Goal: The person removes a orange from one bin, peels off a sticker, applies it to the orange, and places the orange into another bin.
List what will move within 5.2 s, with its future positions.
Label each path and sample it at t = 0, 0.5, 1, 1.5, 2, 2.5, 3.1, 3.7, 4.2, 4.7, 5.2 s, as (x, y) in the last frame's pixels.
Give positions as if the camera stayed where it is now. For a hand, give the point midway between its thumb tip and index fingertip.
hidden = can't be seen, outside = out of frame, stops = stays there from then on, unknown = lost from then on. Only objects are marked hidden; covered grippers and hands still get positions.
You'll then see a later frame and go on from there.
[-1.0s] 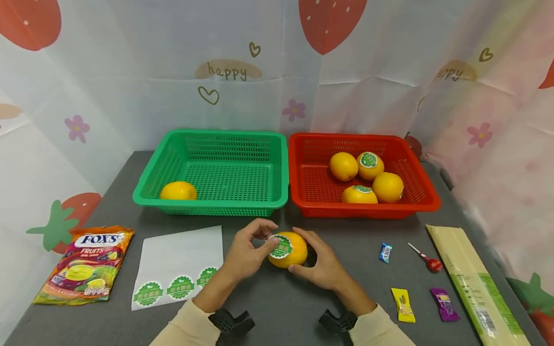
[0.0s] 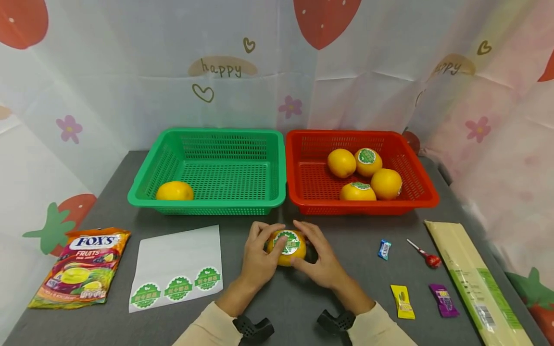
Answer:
orange: (287, 248) (288, 249) (288, 248) (288, 248) (284, 246) (248, 203) (301, 182) (317, 195) (311, 181) stops
round green sticker: (287, 242) (290, 243) (289, 241) (289, 241) (283, 241) (244, 198) (303, 175) (325, 192) (321, 187) (316, 183) hidden
left hand: (283, 229) (283, 230) (284, 235) (285, 238) (282, 240) (247, 200) (297, 177) (316, 182) (286, 174) (205, 163) (177, 179)
right hand: (288, 236) (286, 234) (291, 229) (336, 206) (407, 190) (404, 195) stops

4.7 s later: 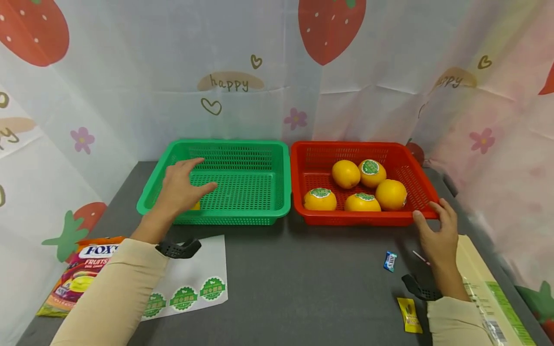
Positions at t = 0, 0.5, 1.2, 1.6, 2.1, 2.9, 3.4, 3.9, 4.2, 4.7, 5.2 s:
orange: (192, 205) (192, 205) (192, 205) (192, 205) (192, 205) (183, 203) (199, 199) (217, 203) (230, 182) (296, 242) (308, 260)
left hand: (212, 173) (184, 188) (159, 195) (159, 195) (160, 195) (161, 195) (159, 195) (160, 195) (159, 196) (159, 195) (174, 213)
right hand: (409, 205) (409, 205) (410, 192) (325, 157) (213, 169) (186, 193) (194, 194) (212, 195) (226, 179) (292, 233) (300, 251)

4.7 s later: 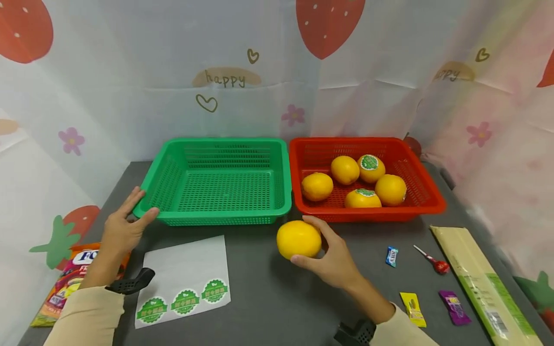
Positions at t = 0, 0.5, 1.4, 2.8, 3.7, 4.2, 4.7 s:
orange: (299, 240) (309, 259) (303, 259) stops
round green sticker: (215, 290) (215, 290) (215, 290) (306, 261) (302, 258) (303, 255) (303, 254)
left hand: (155, 196) (171, 214) (219, 276) (302, 245) (297, 237) (301, 247) (299, 249)
right hand: (293, 232) (302, 250) (299, 254) (299, 259) (298, 246) (303, 243) (306, 241)

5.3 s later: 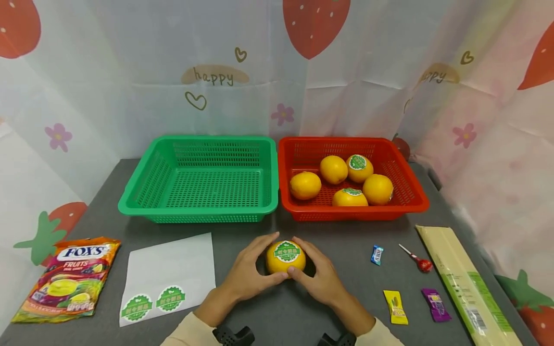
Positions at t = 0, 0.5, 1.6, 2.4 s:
orange: (286, 259) (286, 260) (335, 177) (318, 195)
round green sticker: (287, 252) (287, 252) (335, 168) (321, 188)
left hand: (281, 248) (283, 252) (328, 172) (315, 187)
right hand: (286, 246) (331, 215) (396, 195) unknown

